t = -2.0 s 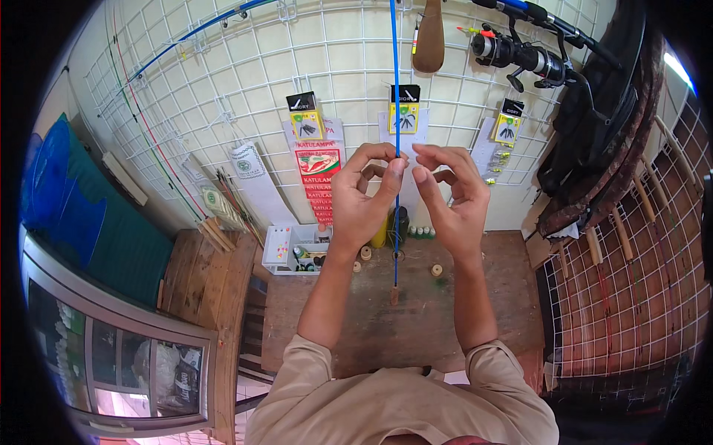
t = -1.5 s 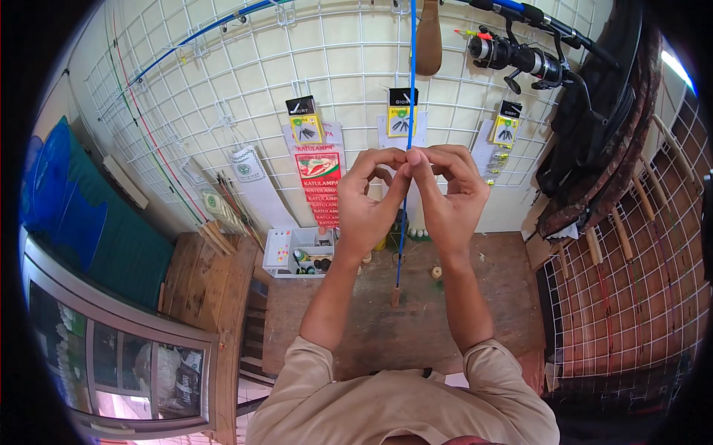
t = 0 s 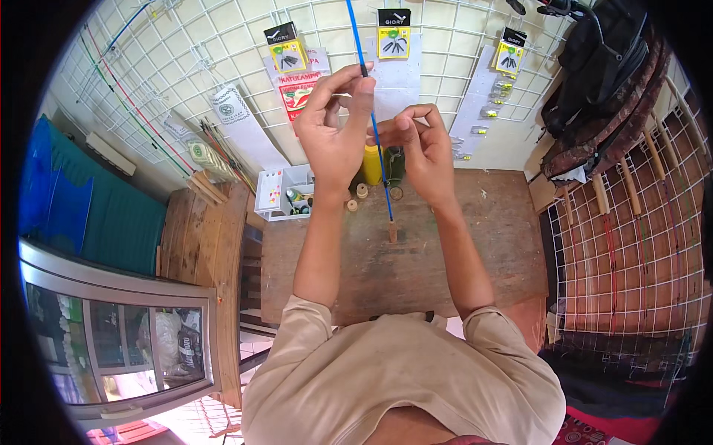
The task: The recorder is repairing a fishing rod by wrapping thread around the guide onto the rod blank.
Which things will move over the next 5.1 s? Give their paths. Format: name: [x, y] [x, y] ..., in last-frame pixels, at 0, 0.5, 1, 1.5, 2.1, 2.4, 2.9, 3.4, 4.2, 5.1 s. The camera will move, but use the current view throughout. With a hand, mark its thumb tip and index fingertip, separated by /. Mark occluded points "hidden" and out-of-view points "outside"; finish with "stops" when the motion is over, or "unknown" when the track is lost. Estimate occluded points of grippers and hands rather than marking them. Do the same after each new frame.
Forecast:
blue fishing rod with wooden handle: [368, 89] [370, 134] [371, 201] [378, 231] [346, 239] [340, 242] [331, 245] [320, 246] stops
left hand: [373, 86]/[360, 71] [367, 127]/[354, 116] [399, 208]/[396, 203] [391, 231]/[385, 229] [337, 241]/[335, 235] [333, 245]/[331, 242] [318, 250]/[317, 241] [289, 249]/[287, 238] stops
right hand: [398, 118]/[397, 118] [405, 153]/[409, 153] [435, 208]/[438, 205] [428, 231]/[429, 231] [400, 237]/[400, 234] [353, 226]/[355, 225] [318, 238]/[320, 235] [306, 241]/[307, 237] [313, 238]/[309, 232] [308, 243]/[308, 240]

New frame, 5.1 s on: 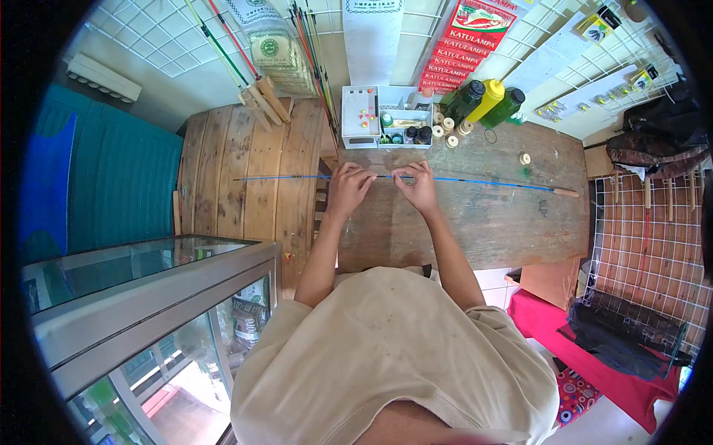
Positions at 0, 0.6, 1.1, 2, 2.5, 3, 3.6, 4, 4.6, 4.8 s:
blue fishing rod with wooden handle: [410, 177] [412, 179] [424, 182] [436, 183] [435, 182] [434, 180] [438, 176] stops
left hand: [373, 179]/[373, 175] [380, 181]/[380, 176] [394, 184]/[398, 178] [379, 180]/[378, 178] [365, 182]/[363, 179] [379, 179]/[377, 175] [343, 175]/[342, 169] [347, 176]/[350, 171] stops
right hand: [395, 178]/[394, 174] [395, 179]/[394, 174] [409, 181]/[407, 177] [417, 181]/[416, 178] [417, 181]/[416, 179] [386, 179]/[384, 172] [389, 174]/[387, 170] [370, 174]/[370, 170] stops

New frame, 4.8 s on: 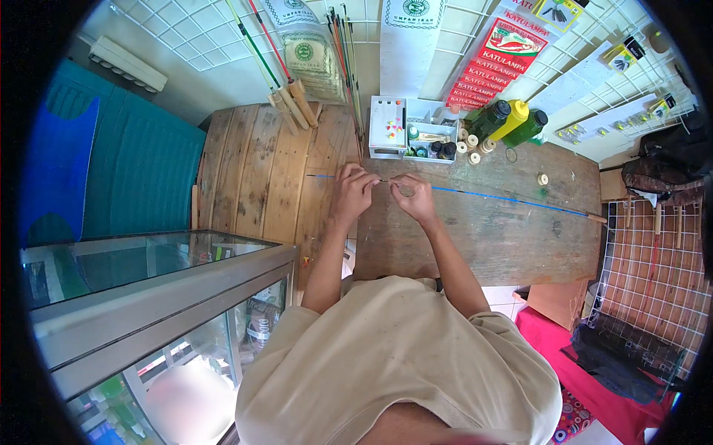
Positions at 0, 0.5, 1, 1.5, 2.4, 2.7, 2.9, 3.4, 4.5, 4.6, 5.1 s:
left hand: [372, 182]/[376, 178] [375, 183]/[378, 180] [375, 183]/[379, 180] [373, 183]/[377, 179] [371, 182]/[371, 179] [360, 181]/[359, 178] [359, 182]/[358, 179] [356, 181]/[356, 178] [326, 175]/[319, 171] stops
right hand: [394, 185]/[392, 180] [396, 187]/[395, 182] [396, 187]/[397, 182] [393, 186]/[389, 181] [386, 186]/[384, 181] [398, 186]/[397, 181] [399, 187]/[399, 183] [363, 184]/[363, 174] [367, 179]/[366, 175] [365, 178]/[364, 175] [338, 174]/[337, 169]

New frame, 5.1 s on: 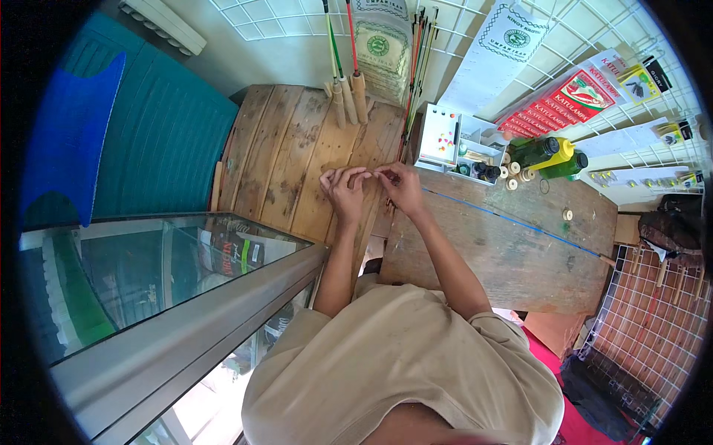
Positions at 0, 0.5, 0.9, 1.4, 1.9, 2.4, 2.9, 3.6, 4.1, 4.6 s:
left hand: [363, 176]/[360, 170] [358, 176]/[359, 170] [358, 177]/[359, 170] [362, 175]/[361, 170] [351, 168]/[346, 166] [368, 172]/[357, 162] [355, 165]/[354, 163] [365, 170]/[360, 162] [373, 177]/[340, 145] [372, 181]/[361, 162]
right hand: [379, 176]/[378, 170] [379, 176]/[378, 170] [378, 177]/[378, 170] [379, 178]/[377, 169] [379, 181]/[378, 173] [380, 179]/[379, 171] [380, 181]/[378, 174] [379, 183]/[377, 175] [379, 184]/[379, 175] [392, 186]/[390, 180]

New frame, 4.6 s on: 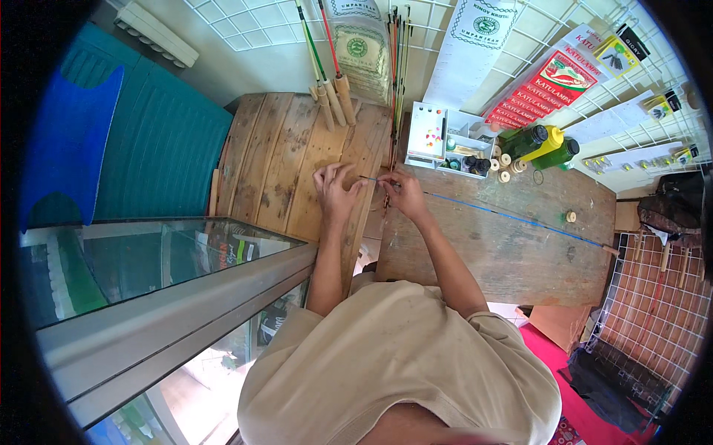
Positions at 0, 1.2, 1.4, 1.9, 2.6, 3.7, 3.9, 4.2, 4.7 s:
left hand: [363, 181]/[351, 163] [349, 162]/[346, 160] [362, 164]/[358, 166] [360, 163]/[356, 168] [362, 159]/[357, 161] [380, 163]/[382, 155] [376, 161]/[379, 153] [358, 154]/[361, 148] [344, 149]/[348, 142]
right hand: [383, 185]/[381, 179] [382, 182]/[381, 170] [373, 184]/[372, 167] [375, 181]/[372, 171] [381, 173]/[379, 169] [399, 160]/[400, 158] [397, 164]/[398, 157] [393, 179]/[393, 171] [395, 182]/[394, 177]

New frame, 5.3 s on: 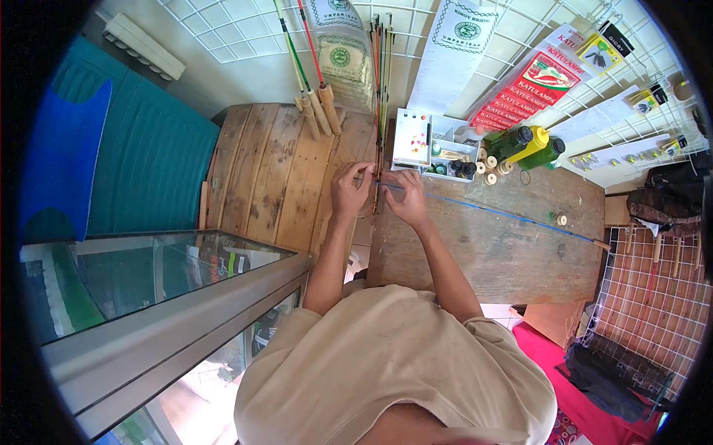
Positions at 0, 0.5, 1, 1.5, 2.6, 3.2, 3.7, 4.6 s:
small yellow bead float: hidden hidden hidden [409, 145] [395, 160] stops
left hand: [369, 167]/[369, 165] [376, 163]/[373, 161] [387, 165]/[386, 161] [385, 163]/[384, 162] [386, 166]/[384, 164] stops
right hand: [390, 187]/[388, 176] [419, 161]/[419, 153] [416, 156]/[414, 153] [412, 150]/[409, 147] [395, 166]/[394, 157] stops

